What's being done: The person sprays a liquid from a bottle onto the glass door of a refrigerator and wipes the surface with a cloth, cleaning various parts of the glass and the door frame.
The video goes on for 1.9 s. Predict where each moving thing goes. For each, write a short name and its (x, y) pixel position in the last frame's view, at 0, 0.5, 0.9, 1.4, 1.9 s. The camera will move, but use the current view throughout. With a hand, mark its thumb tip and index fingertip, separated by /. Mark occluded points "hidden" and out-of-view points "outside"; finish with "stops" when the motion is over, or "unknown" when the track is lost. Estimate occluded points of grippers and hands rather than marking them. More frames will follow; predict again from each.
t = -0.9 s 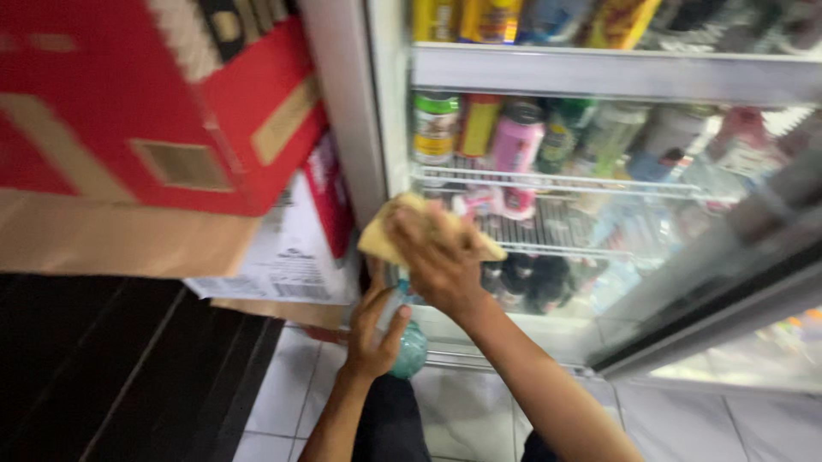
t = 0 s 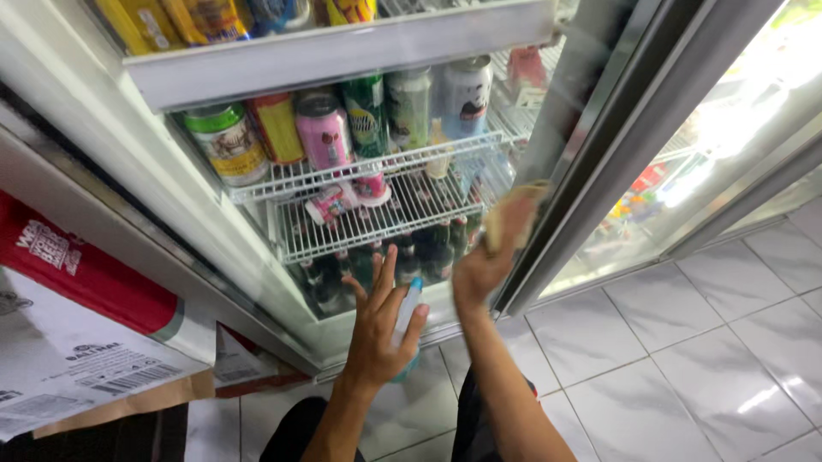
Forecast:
yellow cleaning cloth: (516, 216) (498, 217) (312, 294) (332, 290) (334, 311)
teal spray bottle: (407, 326) (398, 334) (287, 396) (248, 408) (291, 399)
left hand: (422, 307)/(415, 294) (407, 313)/(402, 297) (270, 388)/(276, 359) (241, 379)/(250, 361) (284, 379)/(286, 356)
right hand: (488, 232)/(515, 207) (477, 239)/(494, 206) (307, 328)/(277, 297) (329, 318)/(301, 290) (331, 328)/(291, 319)

